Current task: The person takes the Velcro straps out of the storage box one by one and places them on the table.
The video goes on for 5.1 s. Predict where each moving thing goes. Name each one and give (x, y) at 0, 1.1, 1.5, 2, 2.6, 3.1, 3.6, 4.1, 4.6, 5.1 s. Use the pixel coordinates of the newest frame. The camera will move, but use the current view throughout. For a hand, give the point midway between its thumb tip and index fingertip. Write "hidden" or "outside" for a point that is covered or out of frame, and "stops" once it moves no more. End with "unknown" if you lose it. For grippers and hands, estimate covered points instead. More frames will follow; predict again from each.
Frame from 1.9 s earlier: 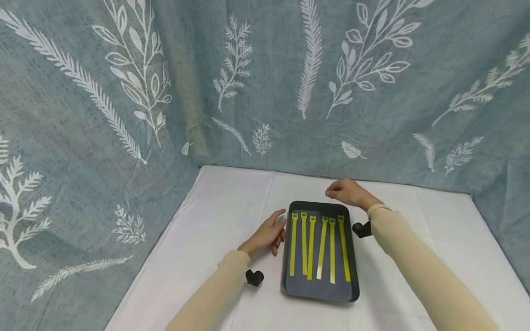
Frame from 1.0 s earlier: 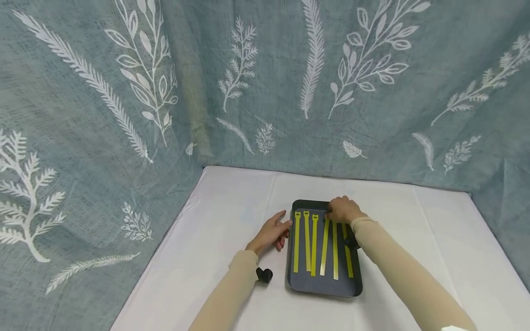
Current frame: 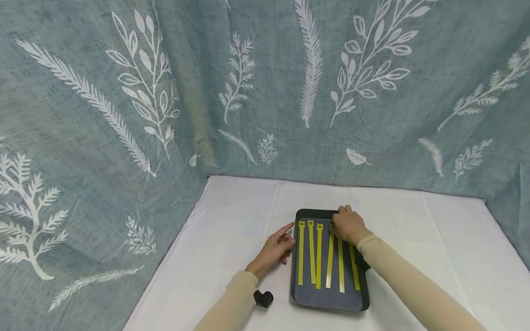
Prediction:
yellow Velcro strap: (330, 257) (329, 252) (331, 253) (336, 249) (332, 231) (343, 217) (359, 206) (387, 203) (408, 212) (402, 229)
left hand: (284, 228) (286, 250) stops
right hand: (323, 226) (315, 231) (315, 230) (320, 225) (319, 208) (330, 194) (344, 183) (371, 178) (389, 185) (383, 203)

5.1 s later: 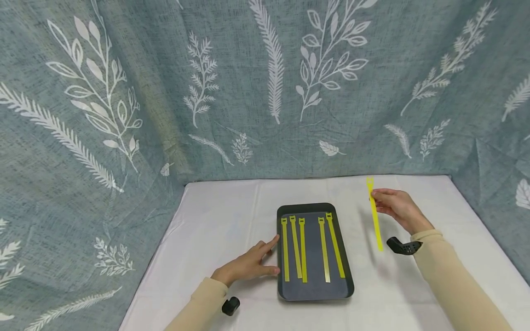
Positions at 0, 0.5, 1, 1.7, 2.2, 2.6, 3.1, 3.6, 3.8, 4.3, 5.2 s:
yellow Velcro strap: (375, 215) (370, 224) (364, 229) (362, 231) stops
right hand: (356, 191) (352, 202) (350, 208) (349, 212) (349, 213) (348, 213) (348, 214) (348, 215) (349, 215) (354, 212) (328, 174)

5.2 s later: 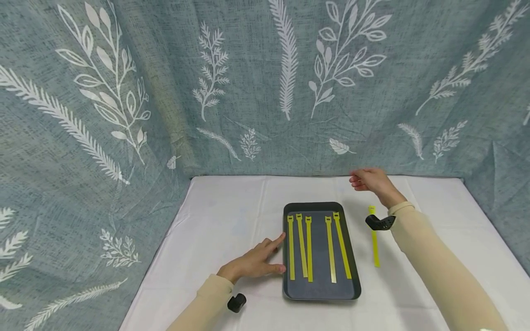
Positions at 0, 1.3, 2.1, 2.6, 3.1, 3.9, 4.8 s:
yellow Velcro strap: (310, 249) (310, 249) (307, 250) (323, 244) (321, 243) (318, 235) (342, 198)
right hand: (338, 173) (300, 213) (296, 223) (297, 214) (298, 213) (300, 207) (325, 172)

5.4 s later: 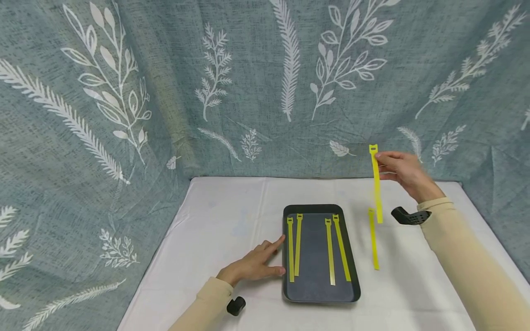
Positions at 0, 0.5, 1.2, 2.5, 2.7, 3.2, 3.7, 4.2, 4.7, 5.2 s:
yellow Velcro strap: (377, 184) (394, 193) (390, 217) (385, 230) (384, 230) (380, 242) stops
right hand: (358, 156) (375, 167) (372, 194) (367, 213) (367, 213) (367, 208) (355, 179) (318, 187) (295, 211) (288, 222)

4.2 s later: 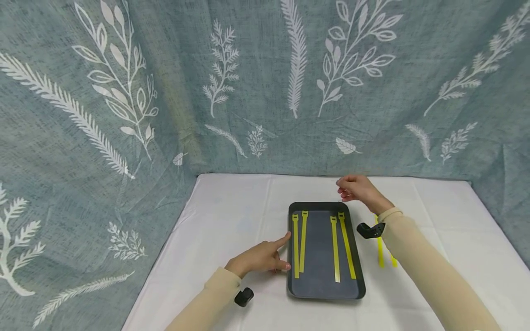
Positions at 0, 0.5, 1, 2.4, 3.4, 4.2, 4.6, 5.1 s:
yellow Velcro strap: (303, 242) (303, 242) (302, 241) (313, 237) (316, 217) (338, 196) (362, 186) (393, 188)
right hand: (324, 184) (301, 208) (293, 219) (298, 216) (303, 196) (325, 175) (348, 165) (377, 167)

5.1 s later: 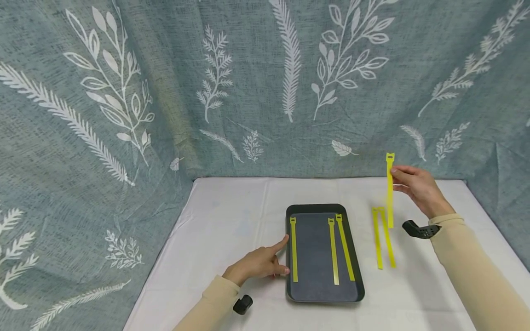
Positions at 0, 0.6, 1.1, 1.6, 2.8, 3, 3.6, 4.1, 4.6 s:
yellow Velcro strap: (390, 190) (417, 209) (413, 221) (406, 229) (408, 227) (407, 227) (410, 246) stops
right hand: (374, 169) (389, 187) (386, 201) (381, 209) (380, 213) (380, 213) (380, 201) (365, 172) (328, 168)

